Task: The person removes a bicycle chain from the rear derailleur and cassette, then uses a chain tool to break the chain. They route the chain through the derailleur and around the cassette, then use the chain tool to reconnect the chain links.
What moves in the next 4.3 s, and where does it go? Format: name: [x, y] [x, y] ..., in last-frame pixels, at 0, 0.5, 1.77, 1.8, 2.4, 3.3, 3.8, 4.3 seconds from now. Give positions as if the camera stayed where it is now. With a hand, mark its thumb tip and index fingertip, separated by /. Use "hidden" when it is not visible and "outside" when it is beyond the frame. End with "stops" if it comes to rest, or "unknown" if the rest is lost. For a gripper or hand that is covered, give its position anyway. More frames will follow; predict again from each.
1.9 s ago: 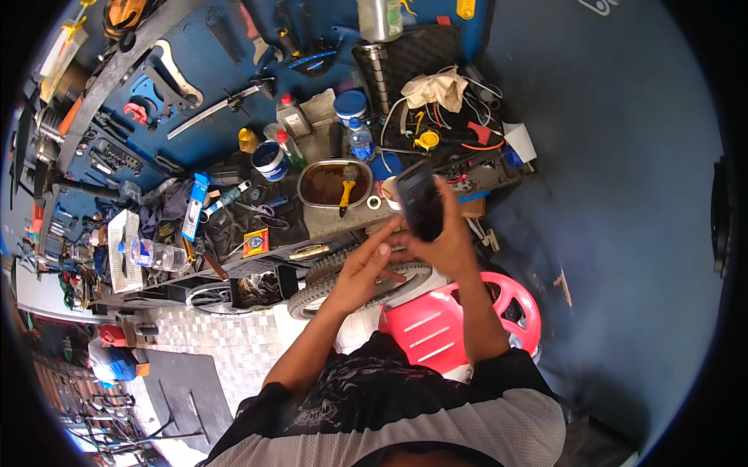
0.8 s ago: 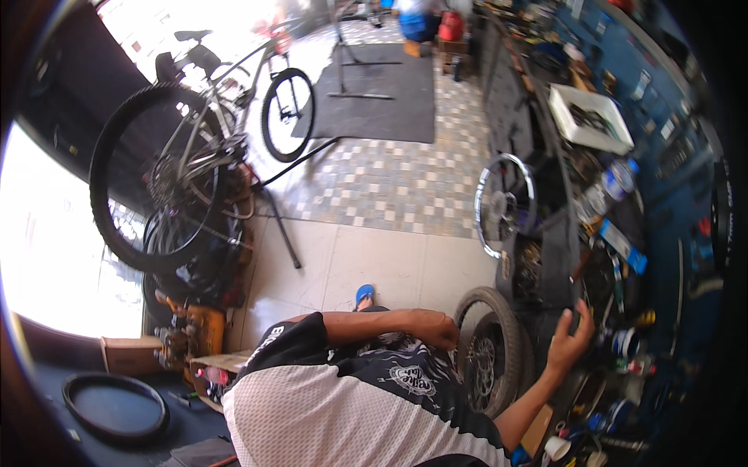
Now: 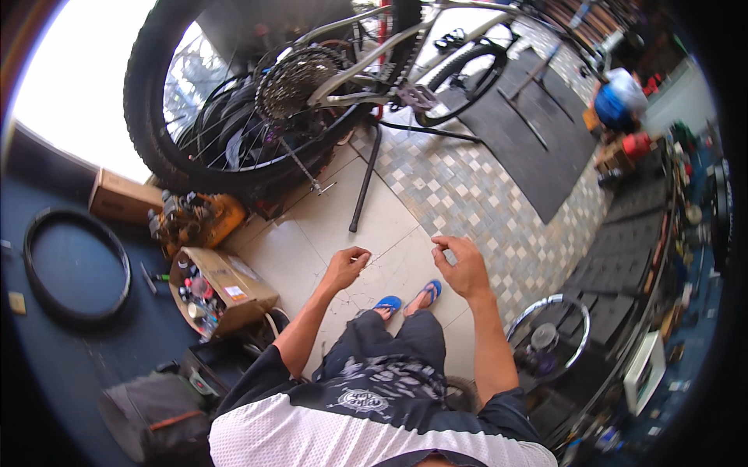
metal chain breaker tool: [444, 246] hidden [378, 171] [377, 170] [377, 161] [378, 161] [381, 169] [382, 171]
bicycle chain: [304, 170] [297, 167] [331, 159] stops
left hand: [367, 255]/[368, 256] [338, 187]/[333, 187] [371, 161]/[375, 166] [370, 160]/[375, 165] [370, 158]/[375, 162] [368, 155]/[371, 156] [371, 161]/[373, 161] [374, 167]/[375, 168]
right hand: [437, 252]/[437, 241] [337, 205]/[338, 199] [369, 178]/[387, 175] [370, 178]/[387, 173] [364, 178]/[364, 167] [375, 180]/[367, 181] [389, 183]/[389, 170] [390, 176]/[370, 186]

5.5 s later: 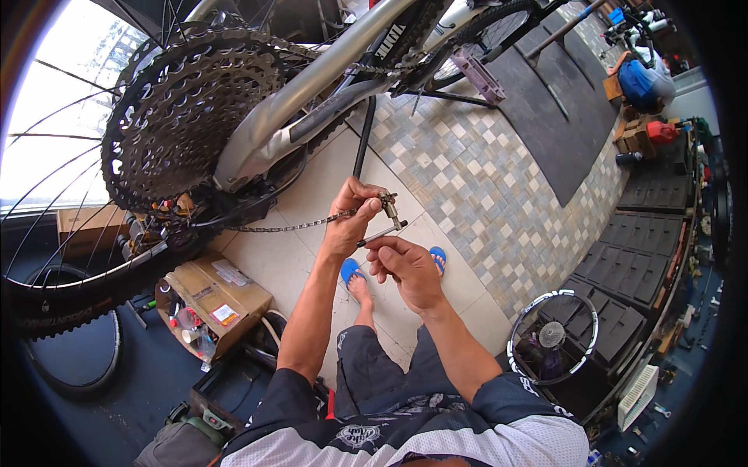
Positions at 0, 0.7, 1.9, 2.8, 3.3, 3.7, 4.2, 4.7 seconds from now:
right hand: [380, 253]/[368, 241] [391, 234]/[389, 231] [396, 231]/[401, 227] [392, 237]/[381, 218] [402, 241]/[405, 208] [408, 241]/[415, 200] [395, 250]/[397, 212] [389, 254]/[389, 215]

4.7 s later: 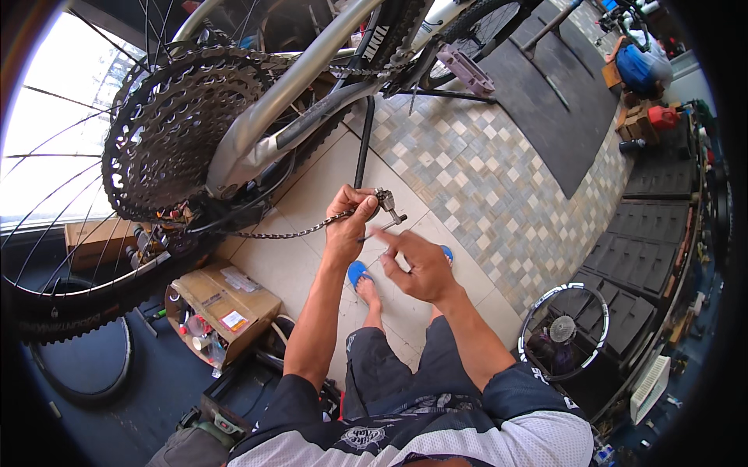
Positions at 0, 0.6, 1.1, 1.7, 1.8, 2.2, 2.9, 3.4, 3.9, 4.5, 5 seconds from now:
metal chain breaker tool: [388, 204] [391, 209] [391, 235] [384, 229] [382, 237] [369, 254] [524, 377] outside outside outside hidden
bicycle chain: [297, 235] [310, 215] [306, 211] [294, 219] [289, 219] [289, 218] hidden hidden hidden hidden hidden
short piece of chain: hidden hidden hidden hidden [386, 256] hidden hidden [531, 460] [536, 460] hidden hidden
left hand: [372, 199]/[363, 203] [376, 208]/[371, 206] [355, 195]/[358, 195] [335, 211]/[340, 205] [322, 211]/[329, 205] [312, 213]/[321, 218] [431, 289]/[432, 247] [533, 454]/[527, 454] [547, 464]/[541, 459] [559, 433]/[562, 428] [482, 385]/[476, 377]
right hand: [388, 254]/[387, 215] [390, 208]/[396, 212] [381, 235]/[388, 235] [371, 225]/[365, 217] [366, 238]/[361, 230] [372, 251]/[360, 250] [527, 371]/[531, 361] outside outside [524, 466]/outside outside

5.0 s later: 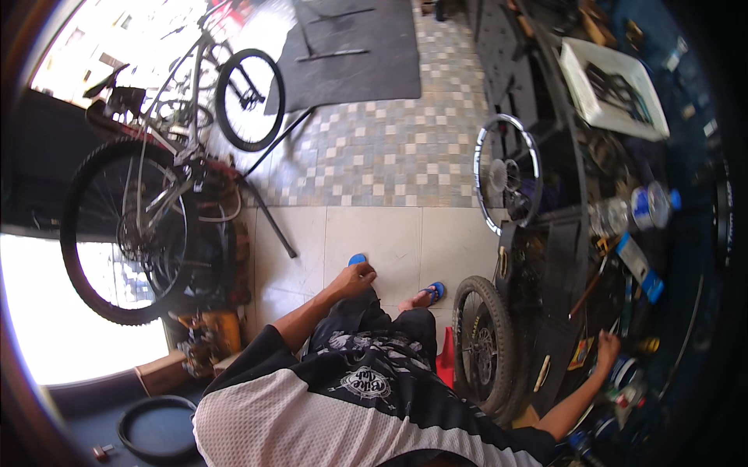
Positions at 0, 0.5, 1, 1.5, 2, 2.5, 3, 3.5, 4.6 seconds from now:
bicycle chain: hidden [211, 182] [211, 182] [211, 182] [211, 182] [211, 182] [211, 182] [211, 182] [160, 233]
left hand: [375, 274]/[371, 273] [294, 268]/[297, 272] [292, 250]/[286, 245] [287, 232]/[282, 232] [289, 228]/[283, 227] [293, 224]/[290, 224] [265, 237]/[271, 241] [144, 261]/[143, 265] [97, 255]/[95, 256]
right hand: [601, 331]/[602, 335] [577, 263]/[580, 252] [313, 183]/[316, 183] [302, 185]/[304, 183] [302, 190]/[302, 188] [284, 173]/[285, 174] [238, 154]/[242, 164] [177, 215]/[183, 224] [119, 239]/[120, 236]

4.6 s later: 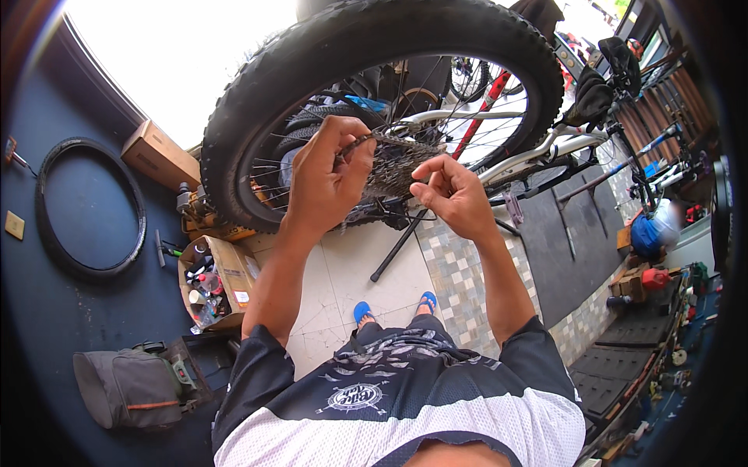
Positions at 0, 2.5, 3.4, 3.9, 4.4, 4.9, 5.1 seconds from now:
bicycle chain: [362, 141] [197, 220] [358, 247] [345, 205] [349, 174] [361, 154] [365, 153]
right hand: [414, 190]/[415, 181] [507, 124]/[510, 120] [357, 254]/[372, 248] [377, 226]/[400, 213] [369, 220]/[372, 216] stops

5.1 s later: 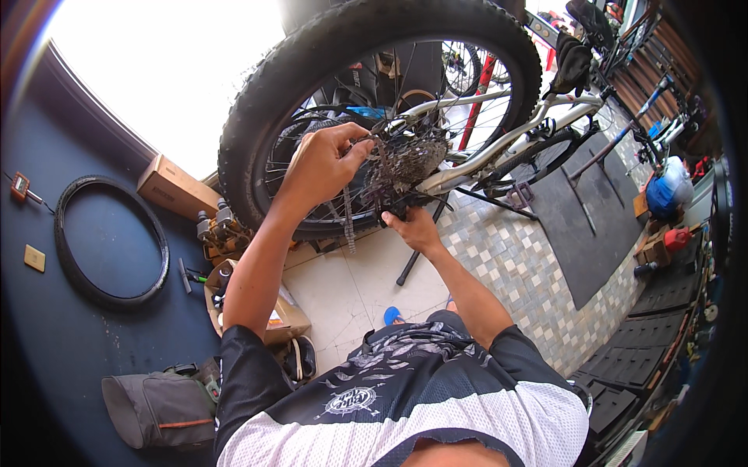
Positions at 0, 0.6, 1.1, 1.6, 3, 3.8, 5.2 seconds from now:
bicycle chain: [376, 158] [379, 156] [369, 175] [368, 202] [366, 202] [376, 204] [357, 227]
left hand: [368, 145]/[364, 141] [370, 147]/[366, 142] [369, 169]/[365, 162] [370, 190]/[365, 184] [367, 189]/[357, 185] [375, 210]/[363, 203] [347, 223]/[353, 227]
right hand: [384, 215]/[390, 214] [386, 216]/[391, 216] [387, 215]/[392, 209] [389, 218]/[400, 206] [393, 227]/[399, 226] [402, 225]/[406, 212] [479, 209]/[480, 207]

